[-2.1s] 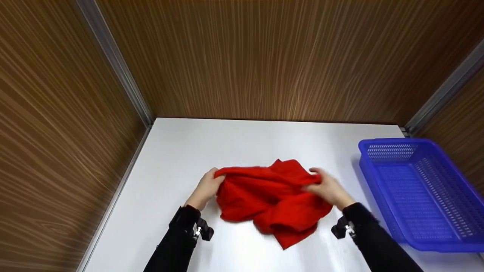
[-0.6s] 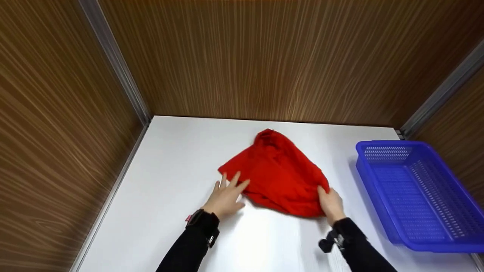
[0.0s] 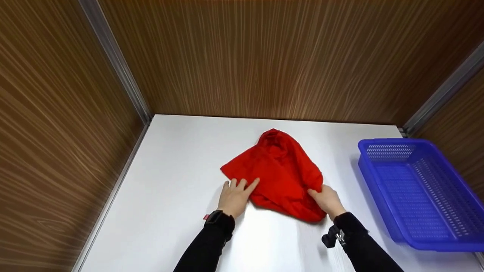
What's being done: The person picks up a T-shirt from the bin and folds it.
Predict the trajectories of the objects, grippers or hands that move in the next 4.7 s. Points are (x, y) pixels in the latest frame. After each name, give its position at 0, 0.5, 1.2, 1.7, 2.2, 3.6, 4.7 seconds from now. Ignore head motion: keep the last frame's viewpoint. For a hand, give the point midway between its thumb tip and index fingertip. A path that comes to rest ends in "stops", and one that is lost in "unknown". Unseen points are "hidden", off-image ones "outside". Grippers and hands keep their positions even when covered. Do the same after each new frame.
red T-shirt: (278, 177) (275, 179) (274, 172) (275, 177) (268, 178) (264, 203) (268, 198)
left hand: (255, 186) (238, 194) (260, 177) (251, 192) unknown
right hand: (314, 191) (319, 190) (283, 186) (331, 166) (311, 198) (302, 186) (295, 196)

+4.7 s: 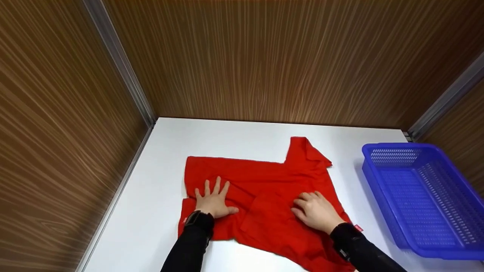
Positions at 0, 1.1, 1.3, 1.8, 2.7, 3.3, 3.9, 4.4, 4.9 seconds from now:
red T-shirt: (271, 202) (277, 177) stops
left hand: (237, 193) (228, 202) (223, 207) (211, 185) (207, 185) (213, 189) (207, 201) (209, 209) (192, 193)
right hand: (298, 200) (304, 187) (281, 197) (285, 188) (293, 199) (289, 222) (364, 196) (376, 203) (379, 185)

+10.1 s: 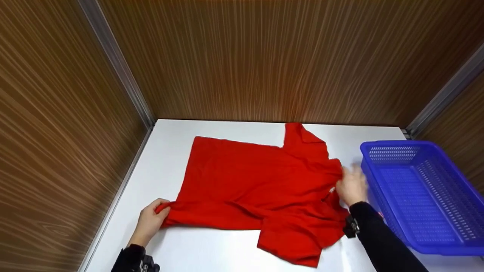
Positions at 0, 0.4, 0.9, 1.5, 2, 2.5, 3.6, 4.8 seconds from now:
red T-shirt: (265, 190) (266, 190) (271, 187) (273, 179) (273, 180) (273, 180) (273, 177) (272, 188)
left hand: (175, 204) (185, 207) (193, 202) (196, 198) (195, 199) (195, 200) (194, 201) (190, 206)

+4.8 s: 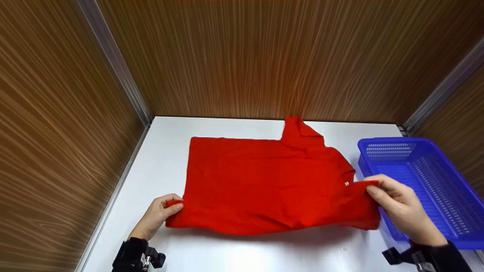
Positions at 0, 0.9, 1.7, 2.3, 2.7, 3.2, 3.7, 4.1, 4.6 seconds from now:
red T-shirt: (271, 184) (272, 182) (271, 182) (271, 182) (272, 197) stops
left hand: (189, 203) (196, 182) (192, 181) (223, 203) (218, 218) (223, 208) stops
right hand: (369, 182) (348, 148) (339, 144) (325, 200) (333, 214) (313, 180) (319, 197) (322, 198) (315, 174)

